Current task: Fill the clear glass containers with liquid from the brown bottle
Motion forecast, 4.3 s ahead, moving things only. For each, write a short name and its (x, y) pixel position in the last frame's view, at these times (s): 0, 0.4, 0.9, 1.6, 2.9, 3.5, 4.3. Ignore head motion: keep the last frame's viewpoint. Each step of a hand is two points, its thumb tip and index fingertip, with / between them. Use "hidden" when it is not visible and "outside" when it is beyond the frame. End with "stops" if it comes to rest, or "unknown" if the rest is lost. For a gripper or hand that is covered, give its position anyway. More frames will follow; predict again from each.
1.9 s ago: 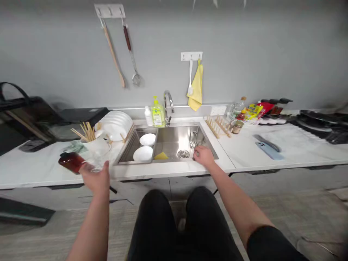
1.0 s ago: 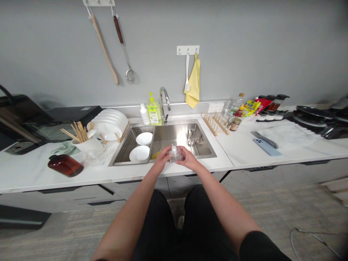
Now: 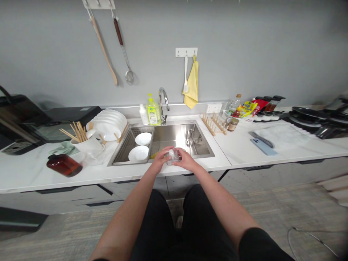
white pump cap: (171, 152) (171, 153) (171, 153) (170, 153) (169, 146) (155, 150) (99, 165)
left hand: (172, 158)/(173, 153) (173, 157)/(173, 153) (173, 159)/(172, 150) (172, 158)/(173, 150) (170, 150)/(170, 143) (157, 152)/(154, 149) (104, 164)/(103, 161)

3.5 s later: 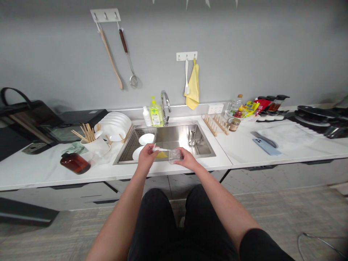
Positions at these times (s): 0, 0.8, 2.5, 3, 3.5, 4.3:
clear glass bottle: (175, 155) (175, 154) (214, 150) (223, 146) (217, 147) (217, 147)
white pump cap: (157, 149) (106, 163) hidden hidden hidden hidden
brown bottle: (76, 163) (76, 163) hidden (141, 157) (168, 157) (168, 160)
small black bottle cap: (65, 156) hidden hidden (136, 152) (169, 150) (164, 154)
left hand: (159, 151)/(156, 148) (111, 162)/(110, 159) unknown
right hand: (173, 162)/(176, 151) (174, 161)/(176, 151) (211, 152)/(219, 147) (218, 146)/(231, 142) (168, 153)/(172, 148) (166, 154)/(170, 153)

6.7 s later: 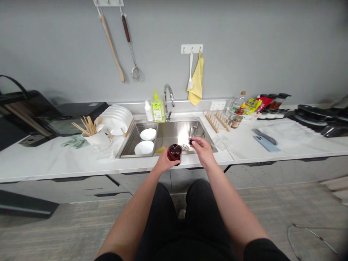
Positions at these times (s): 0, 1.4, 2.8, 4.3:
brown bottle: (174, 153) (175, 153) (178, 152) (167, 141)
small black bottle cap: (191, 142) (178, 162) (105, 161) (105, 161)
left hand: (180, 162)/(175, 146) (178, 159)/(172, 148) (106, 164)/(99, 162) (174, 147)/(166, 137)
right hand: (191, 141)/(191, 139) (181, 161)/(180, 159) (170, 160)/(180, 144) (216, 144)/(230, 136)

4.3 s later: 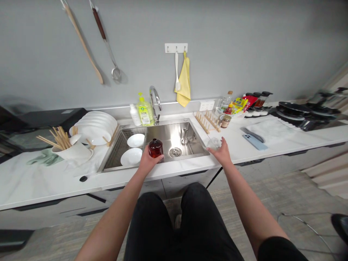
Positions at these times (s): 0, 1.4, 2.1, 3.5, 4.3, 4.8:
clear glass bottle: (214, 143) (173, 139) (174, 137) (174, 138) (174, 140) (174, 141)
brown bottle: (156, 149) (159, 140) (160, 141) stops
left hand: (163, 155)/(154, 145) (163, 146)/(156, 136) (164, 148)/(159, 136) (163, 148)/(161, 137) stops
right hand: (207, 147)/(220, 138) (171, 145)/(173, 135) (171, 142)/(173, 131) (172, 144)/(172, 132) (172, 147)/(172, 136) (173, 148)/(172, 139)

